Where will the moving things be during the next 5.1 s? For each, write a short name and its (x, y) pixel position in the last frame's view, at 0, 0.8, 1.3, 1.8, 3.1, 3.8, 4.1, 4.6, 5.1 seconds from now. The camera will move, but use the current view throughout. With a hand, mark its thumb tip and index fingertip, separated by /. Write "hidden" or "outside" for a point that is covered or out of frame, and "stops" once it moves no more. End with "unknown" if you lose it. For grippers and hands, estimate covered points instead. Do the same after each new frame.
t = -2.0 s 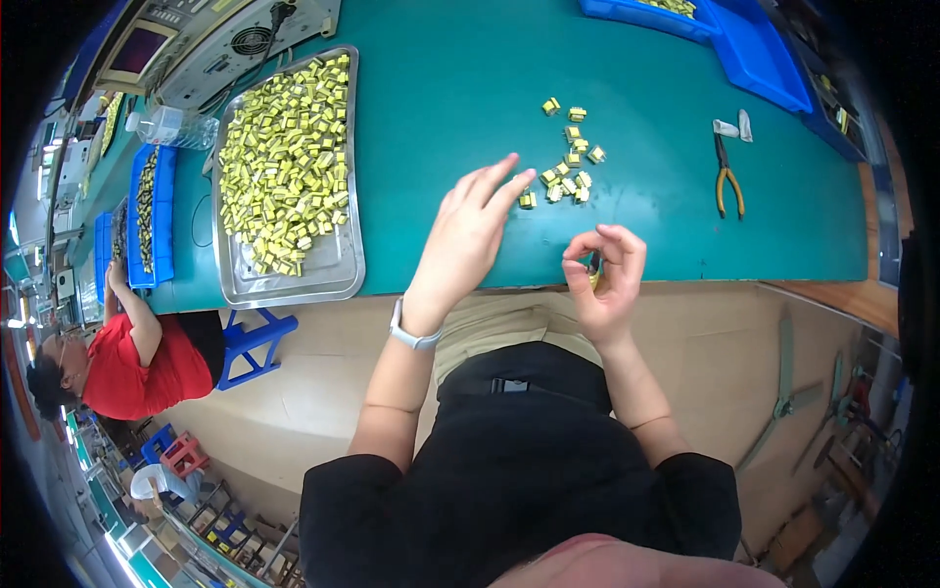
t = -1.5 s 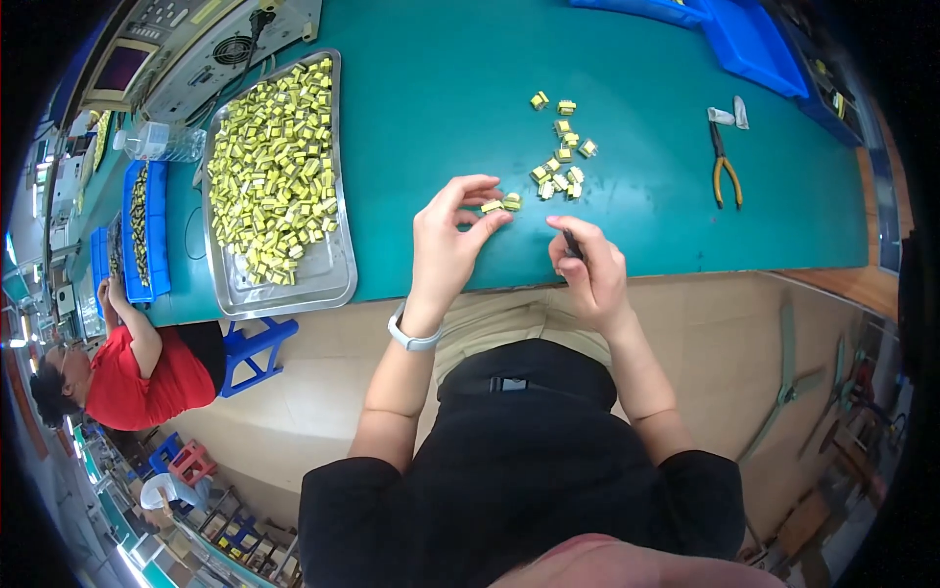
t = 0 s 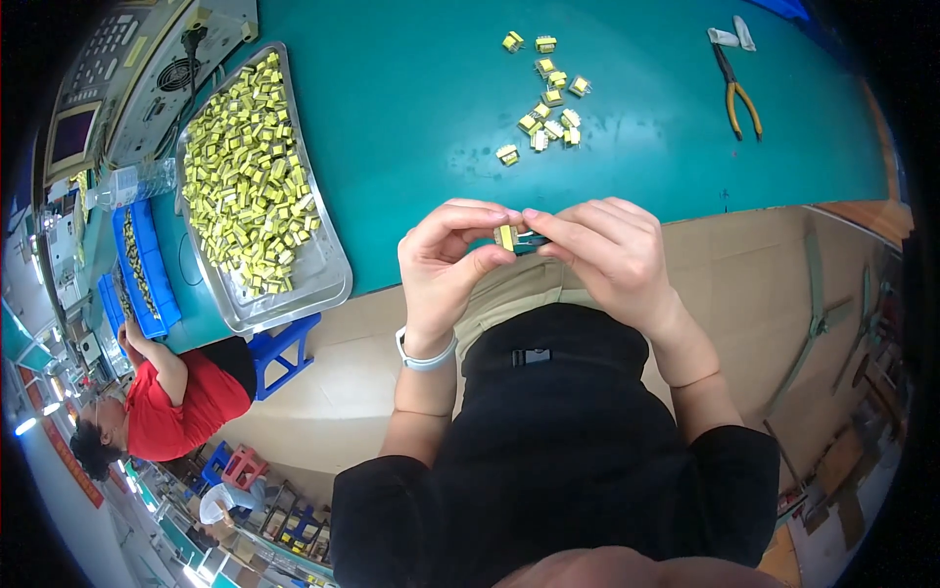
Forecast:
small pliers with yellow-green handles: (538, 238) (539, 233) (542, 244) (565, 230) (564, 219) (570, 222) (566, 229) (584, 215) (618, 186)
small yellow transformer: (505, 237) (511, 232) (508, 248) (486, 211) (498, 227) (508, 226) (513, 226) (519, 226) hidden
small yellow transformer: (508, 154) (508, 154) (508, 154) (508, 154) (533, 216) (526, 213) (520, 228) (538, 208) hidden
left hand: (512, 255)/(499, 218) (514, 246)/(516, 216) (484, 227)/(521, 192) (458, 190)/(515, 185) (537, 227)/(549, 193) (514, 207)/(537, 205) (496, 206)/(534, 228) (516, 180)/(552, 210) (546, 148)/(523, 143)
right hand: (548, 249)/(536, 218) (547, 245)/(535, 213) (545, 256)/(531, 221) (555, 242)/(540, 207) (567, 228)/(559, 201) (570, 230)/(558, 200) (561, 239)/(547, 206) (579, 226)/(570, 195) (606, 194)/(599, 162)

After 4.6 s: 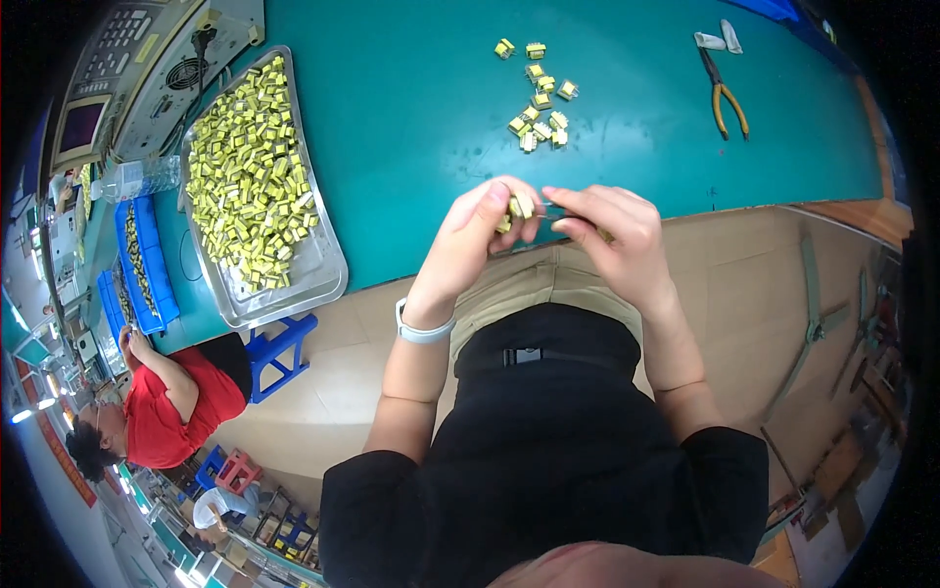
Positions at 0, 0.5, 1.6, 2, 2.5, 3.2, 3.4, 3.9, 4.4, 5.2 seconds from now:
small pliers with yellow-green handles: (567, 213) (601, 186) (531, 191) (516, 183) (505, 187) (504, 187) (504, 186) (507, 197) (513, 189) (517, 192)
small yellow transformer: (527, 141) hidden (466, 166) (466, 171) (466, 180) (468, 185) (458, 178) (462, 194) (467, 187) (470, 187)
left hand: (500, 179)/(537, 209) (532, 151)/(510, 146) (480, 186)/(466, 151) (461, 187)/(459, 155) (461, 193)/(459, 162) (460, 195)/(464, 166) (444, 182)/(458, 165) (436, 184)/(460, 180) (440, 179)/(465, 176) (448, 185)/(468, 175)
right hand: (563, 224)/(553, 194) (590, 193)/(582, 162) (521, 200)/(512, 166) (511, 195)/(508, 167) (505, 198)/(504, 177) unknown

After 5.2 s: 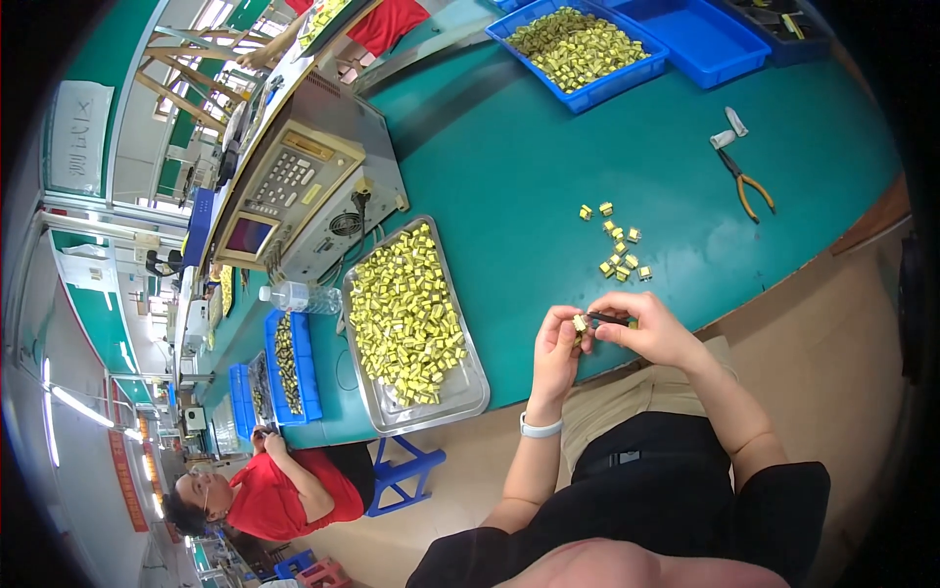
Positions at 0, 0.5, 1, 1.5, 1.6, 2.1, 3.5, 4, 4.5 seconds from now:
small pliers with yellow-green handles: (611, 319) (609, 320) (611, 320) (660, 277) (657, 279) (651, 277) (625, 304) (627, 304) (631, 308)
small yellow transformer: (607, 268) (607, 268) (607, 268) (607, 268) (607, 268) (592, 270) (584, 294) (588, 298) (583, 306)
left hand: (565, 322)/(578, 314) (561, 321)/(577, 314) (553, 311)/(570, 305) (597, 276)/(582, 263) (603, 275)/(588, 264) (592, 273)/(592, 267) (578, 305)/(576, 284) (581, 307)/(581, 285) (561, 297)/(583, 299)
right hand: (598, 331)/(589, 320) (597, 333)/(585, 321) (598, 333)/(588, 315) (642, 281)/(642, 257) (640, 281)/(642, 256) (637, 281)/(637, 254) (611, 315)/(612, 294) stops

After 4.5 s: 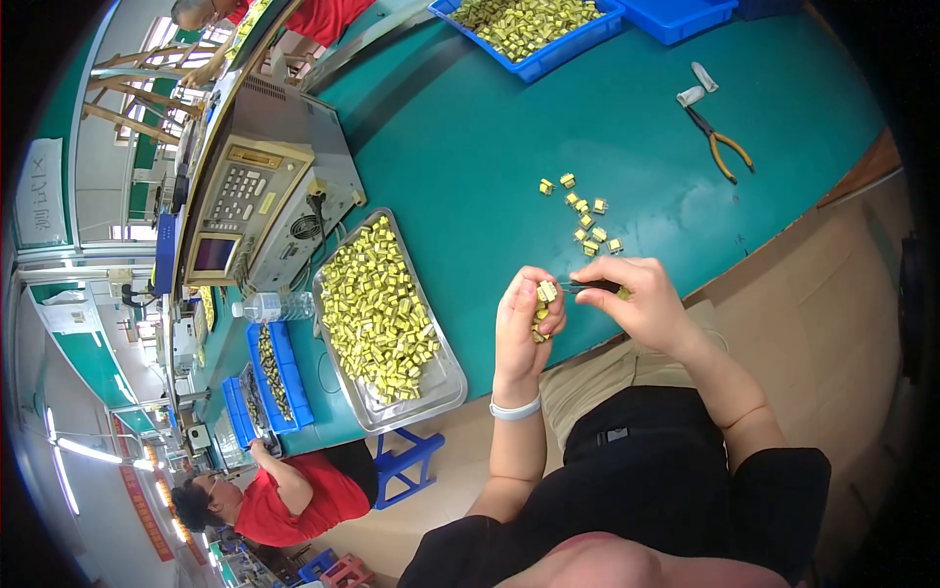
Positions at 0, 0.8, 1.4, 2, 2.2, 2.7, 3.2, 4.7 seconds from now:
small pliers with yellow-green handles: (601, 287) (596, 294) (596, 294) (632, 268) (638, 265) (633, 259) (617, 283) (617, 292)
small yellow transformer: (580, 234) (580, 234) (580, 234) (579, 246) (578, 250) (577, 261) (575, 280) (578, 286)
left hand: (524, 281)/(549, 280) (530, 281)/(554, 287) (529, 274)/(556, 288) (572, 228)/(567, 225) (576, 237)/(571, 228) (566, 268)/(574, 259) (571, 282)/(576, 277) (571, 287)/(579, 283)
right hand: (583, 296)/(582, 279) (580, 303)/(580, 287) (585, 302)/(584, 287) (617, 276)/(613, 256) (622, 274)/(619, 253) (610, 267)/(612, 243) (592, 284)/(587, 270) (595, 290)/(591, 282)

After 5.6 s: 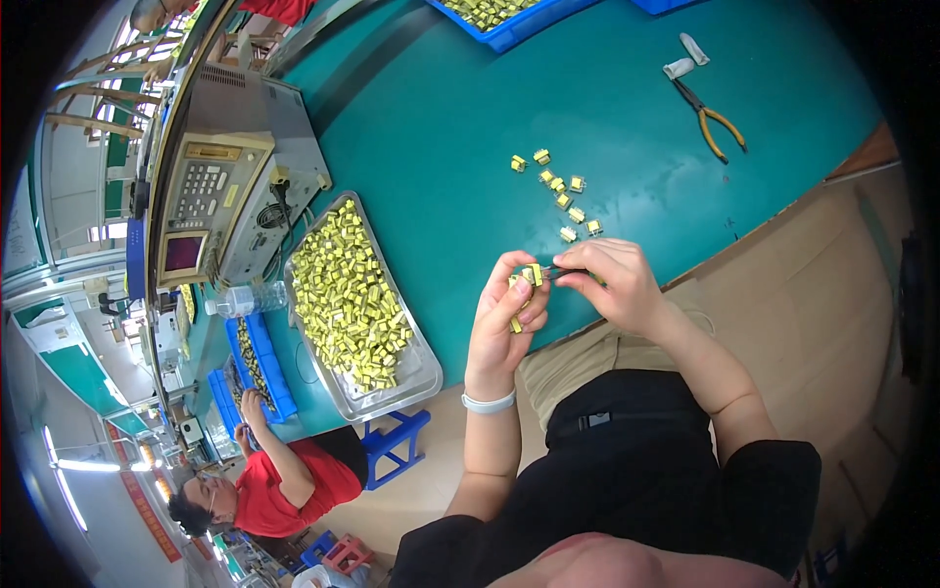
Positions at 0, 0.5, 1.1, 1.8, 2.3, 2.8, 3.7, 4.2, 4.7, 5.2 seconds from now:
small pliers with yellow-green handles: (573, 272) (579, 283) (574, 293) (604, 269) (617, 262) (629, 255) (590, 269) (575, 271) (578, 269) (564, 280)
small yellow transformer: (533, 275) (529, 293) (534, 299) (528, 273) hidden hidden hidden hidden hidden hidden
small yellow transformer: (568, 234) (568, 234) (568, 234) (568, 234) (568, 234) (566, 241) (553, 267) (532, 267) (501, 270) (516, 284)
left hand: (520, 282)/(528, 258) (501, 269)/(539, 299) (510, 269)/(540, 308) (506, 258)/(544, 275) (564, 245)/(549, 231) (575, 246)/(563, 235) (542, 256)/(559, 250) (514, 256)/(538, 247) (479, 268)/(509, 250) (491, 286)/(522, 266)
right hand: (562, 285)/(566, 264) (567, 296)/(571, 278) (569, 303)/(574, 288) (587, 283)/(589, 266) unknown

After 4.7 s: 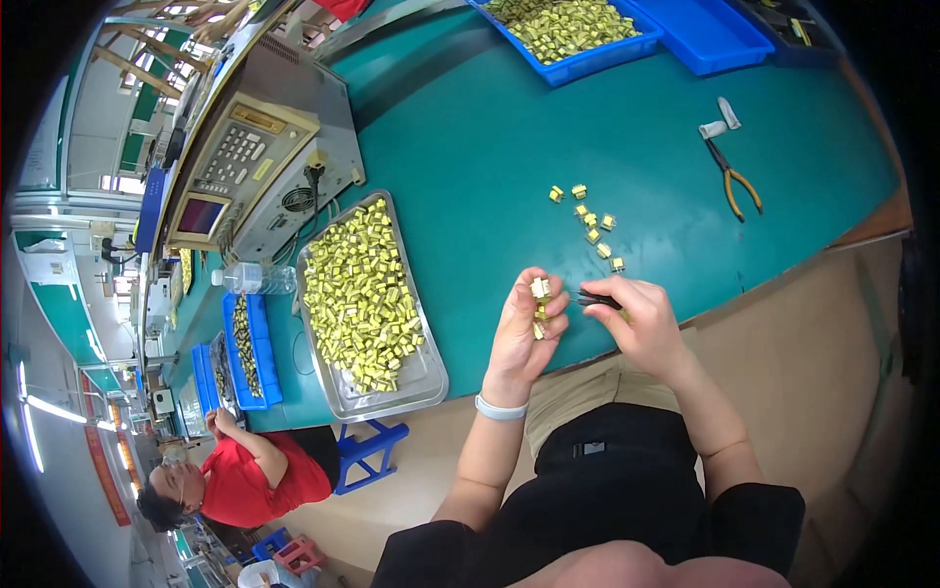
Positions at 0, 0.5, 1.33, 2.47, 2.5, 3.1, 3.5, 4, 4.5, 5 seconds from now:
small pliers with yellow-green handles: (604, 300) (591, 308) (583, 312) (608, 311) (617, 302) (686, 230) (677, 214) (681, 209) (586, 164) (574, 190)
small yellow transformer: (540, 288) (557, 302) (557, 303) hidden hidden hidden hidden hidden hidden hidden
small yellow transformer: (555, 194) (555, 194) (555, 194) (555, 194) (555, 194) (555, 194) (555, 194) (553, 199) (530, 176) (546, 191)
left hand: (512, 286)/(541, 274) (524, 303)/(553, 290) (522, 287)/(561, 297) (474, 301)/(518, 333) (447, 304)/(494, 330) (348, 312)/(345, 304) (546, 266)/(541, 225) (557, 203)/(556, 190) (526, 186)/(526, 164) (547, 203)/(538, 176)
right hand: (590, 309)/(591, 290) (586, 318)/(588, 302) (587, 323)/(587, 303) (604, 326)/(596, 308) (611, 317)/(602, 299) (685, 211)/(682, 193) (678, 205)/(680, 185) (669, 207)/(673, 187) (580, 173)/(570, 151) (575, 202)/(568, 179)

